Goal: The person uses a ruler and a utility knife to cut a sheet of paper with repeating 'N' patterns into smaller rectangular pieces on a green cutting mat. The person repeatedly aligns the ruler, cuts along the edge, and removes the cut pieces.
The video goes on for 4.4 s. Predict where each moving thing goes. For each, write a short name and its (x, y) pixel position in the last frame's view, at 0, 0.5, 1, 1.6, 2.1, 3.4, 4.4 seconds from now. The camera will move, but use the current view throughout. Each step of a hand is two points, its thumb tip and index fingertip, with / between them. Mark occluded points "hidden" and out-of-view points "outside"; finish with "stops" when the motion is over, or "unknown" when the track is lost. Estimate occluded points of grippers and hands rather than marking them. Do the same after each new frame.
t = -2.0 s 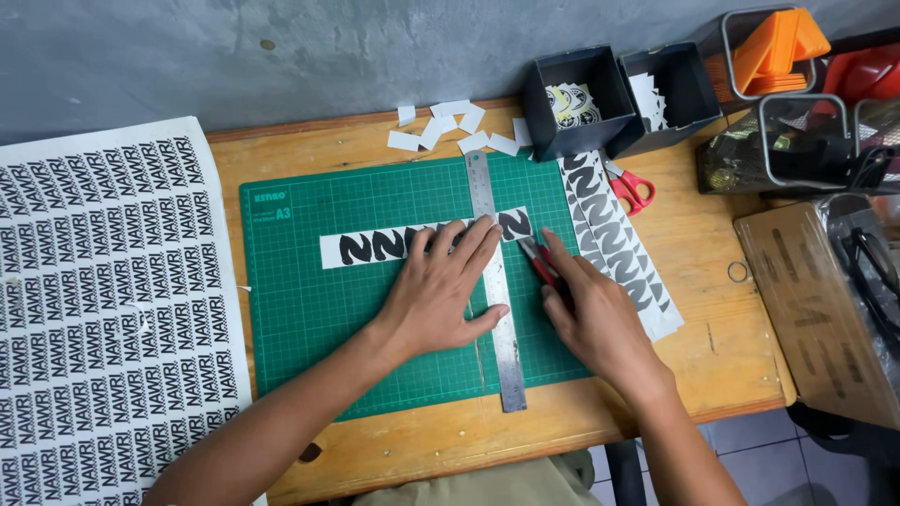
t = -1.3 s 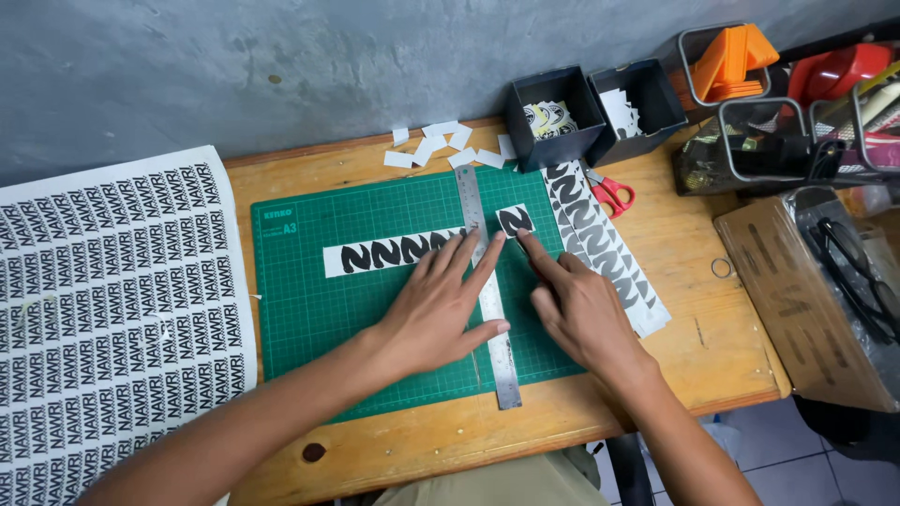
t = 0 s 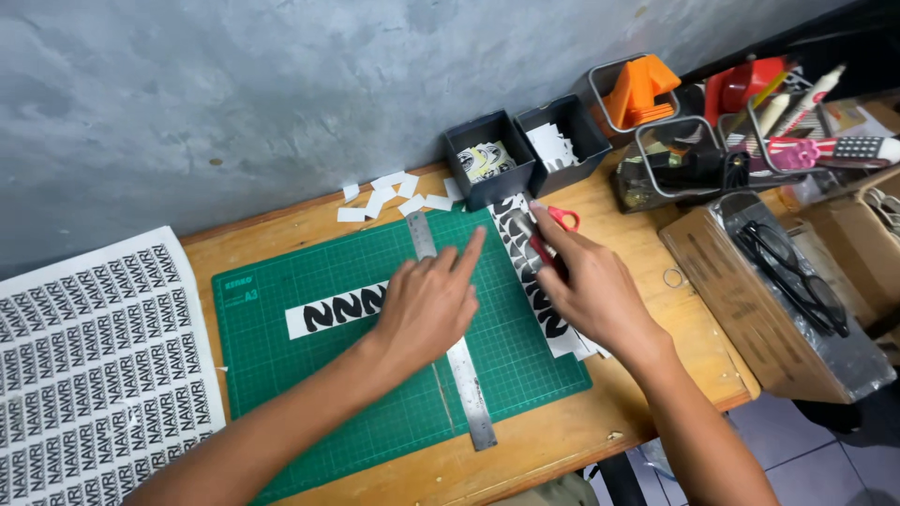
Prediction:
red utility knife: (541, 250) (469, 294) (485, 281) (478, 287) stops
paper strip with N pattern: (359, 305) (359, 305) (396, 293) stops
left hand: (466, 294)/(483, 234) (450, 356)/(421, 288) (475, 345)/(459, 285) (463, 354)/(442, 295) stops
right hand: (540, 268)/(527, 212) (482, 320)/(465, 275) (491, 304)/(481, 253) (484, 308)/(472, 260) (482, 309)/(470, 261) (484, 303)/(475, 259) (487, 312)/(474, 263)

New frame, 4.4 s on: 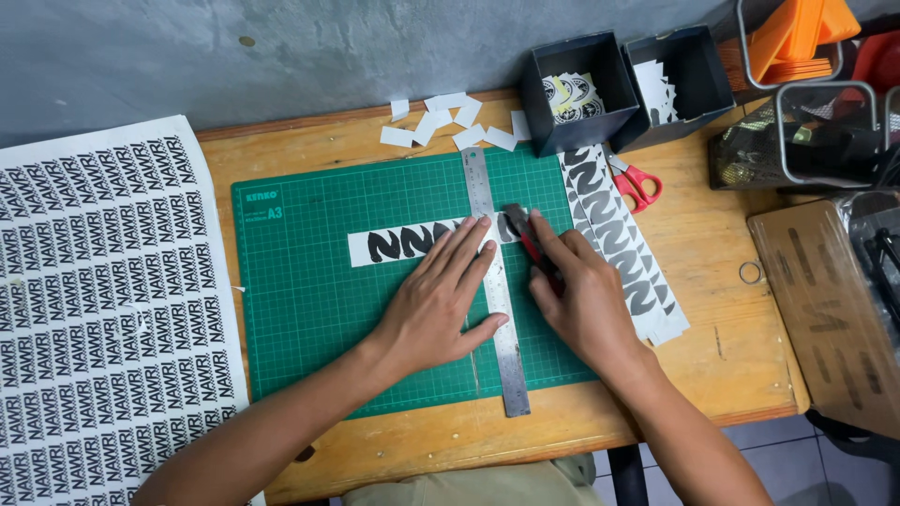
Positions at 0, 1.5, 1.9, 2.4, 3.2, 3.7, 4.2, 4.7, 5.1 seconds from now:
red utility knife: (530, 243) (537, 269) (507, 238) (511, 256) (523, 255) (532, 254) (544, 267) (630, 225) (681, 163)
paper strip with N pattern: (437, 239) (425, 248) (420, 243) (406, 244) (411, 256) stops
cut N paper piece: hidden hidden hidden (513, 225) (515, 214) (522, 213) (530, 214) (632, 152) (683, 96)
left hand: (511, 318)/(496, 247) (508, 319)/(494, 248) (503, 321)/(494, 246) (502, 318)/(493, 246) (503, 318)/(493, 245) (504, 316)/(494, 245) (507, 315)/(503, 234) (578, 265)/(629, 176) (627, 174)/(683, 86)
right hand: (539, 274)/(535, 217) (539, 305)/(544, 241) (525, 281)/(515, 220) (525, 302)/(521, 243) (552, 283)/(535, 230) (534, 273)/(526, 224) (539, 276)/(534, 220) (619, 233)/(628, 164) (671, 189)/(697, 116)

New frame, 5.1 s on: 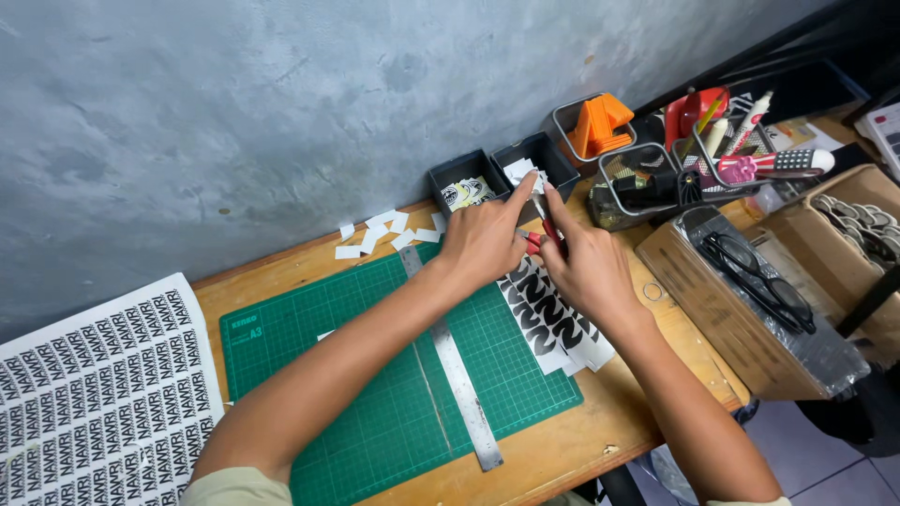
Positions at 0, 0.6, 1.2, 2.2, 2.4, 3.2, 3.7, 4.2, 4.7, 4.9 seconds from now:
steel ruler: (449, 356) (449, 356) (452, 353) (424, 363) stops
red utility knife: (548, 225) (470, 325) (452, 325) (446, 312) (451, 312) (448, 322) (447, 323) (446, 323) (458, 309) (463, 307)
paper strip with N pattern: (328, 337) (366, 330) (363, 325) (361, 323) (364, 323) stops
left hand: (518, 242)/(531, 175) (417, 382)/(403, 327) (462, 375)/(436, 316) (429, 383)/(410, 321) (430, 382)/(411, 320) (440, 381)/(408, 322) (441, 378)/(409, 321) (442, 376)/(408, 320) (434, 377)/(410, 321) (434, 377)/(410, 321)
right hand: (548, 244)/(547, 192) (472, 347)/(466, 301) (453, 340)/(453, 304) (442, 328)/(448, 295) (446, 326)/(451, 295) (451, 340)/(447, 300) (450, 340)/(445, 298) (450, 340)/(445, 300) (452, 329)/(457, 284) (457, 328)/(462, 281)

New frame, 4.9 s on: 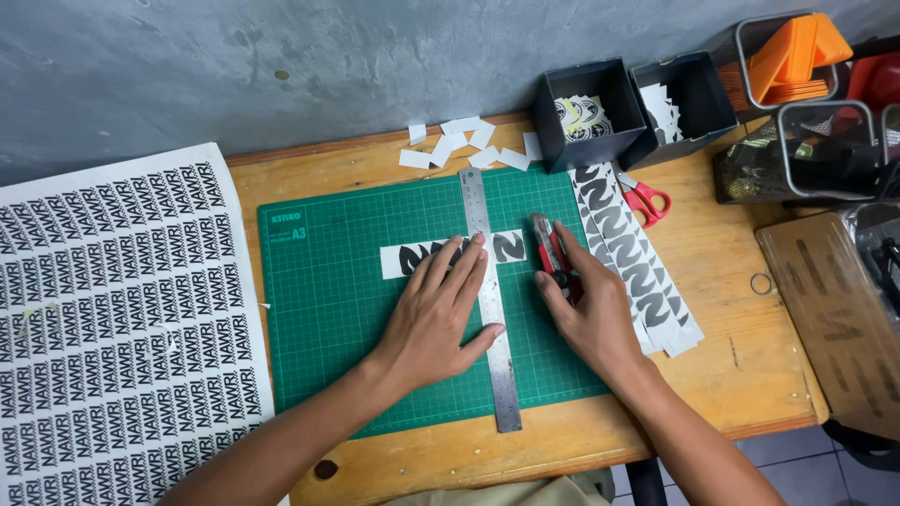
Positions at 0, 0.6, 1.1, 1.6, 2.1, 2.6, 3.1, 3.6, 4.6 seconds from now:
red utility knife: (550, 254) (549, 256) (544, 255) (506, 263) (497, 262) (528, 327) (546, 312) (559, 298) hidden
paper strip with N pattern: (453, 254) (453, 254) (452, 255) (450, 255) (449, 255) (430, 256) stops
cut N paper piece: hidden hidden hidden hidden hidden (520, 271) (522, 266) (534, 252) (708, 109)
left hand: (504, 327)/(486, 258) (505, 324)/(485, 254) (506, 324)/(486, 262) (500, 329)/(485, 265) (499, 330)/(485, 265) (503, 325)/(484, 259) (498, 324)/(511, 267) (510, 345)/(503, 244) (638, 215)/(703, 121)
right hand: (538, 278)/(556, 223) (536, 276)/(550, 227) (534, 282)/(550, 227) (520, 299)/(513, 240) (516, 307)/(502, 246) (534, 361)/(533, 295) (548, 335)/(541, 274) (563, 319)/(546, 265) (698, 188)/(697, 124)

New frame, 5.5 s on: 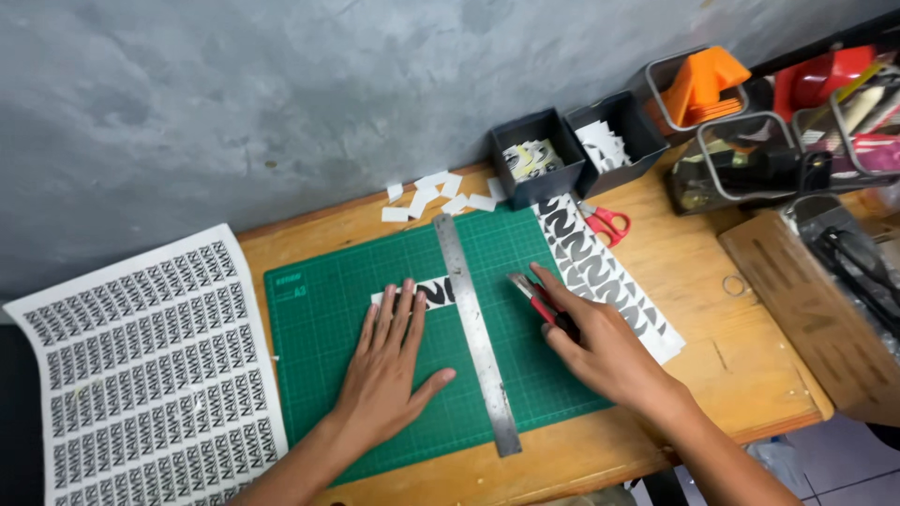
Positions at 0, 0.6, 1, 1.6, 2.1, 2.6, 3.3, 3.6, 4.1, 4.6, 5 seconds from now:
steel ruler: (475, 335) (475, 335) (495, 322) (483, 332) stops
red utility knife: (541, 305) (517, 302) (522, 299) (517, 302) stops
paper strip with N pattern: (415, 297) (422, 296) (454, 287) stops
left hand: (455, 367)/(424, 293) (488, 342)/(453, 280) (503, 334)/(486, 275) (500, 348)/(467, 292) (500, 353)/(471, 298) stops
right hand: (553, 328)/(531, 264) (523, 330)/(512, 273) (527, 324)/(518, 269) (524, 328)/(515, 271) stops

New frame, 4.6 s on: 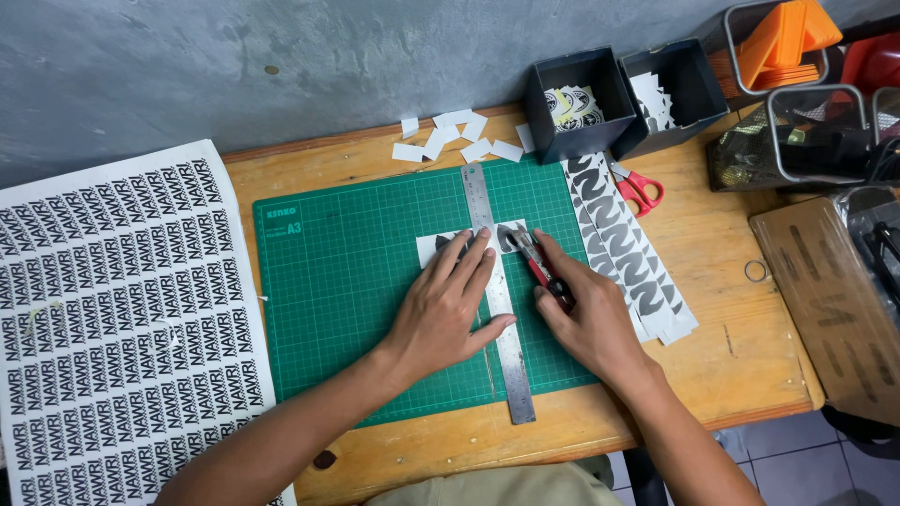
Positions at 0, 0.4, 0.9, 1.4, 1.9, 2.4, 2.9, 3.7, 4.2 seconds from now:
red utility knife: (539, 267) (539, 267) (557, 257) (543, 259) (511, 248) (506, 245) (511, 269) (533, 268) (523, 256)
paper strip with N pattern: (472, 243) (473, 243) (473, 243) (471, 246) (472, 247) (471, 246) (453, 248) stops
cut N paper piece: hidden hidden hidden hidden hidden hidden (511, 237) (511, 237) (477, 211)
right hand: (538, 293)/(538, 231) (540, 294)/(538, 233) (551, 282)/(559, 225) (537, 286)/(547, 236) (528, 284)/(521, 231) (528, 288)/(518, 235) (525, 321)/(519, 261) (540, 298)/(543, 231) (525, 282)/(526, 219)

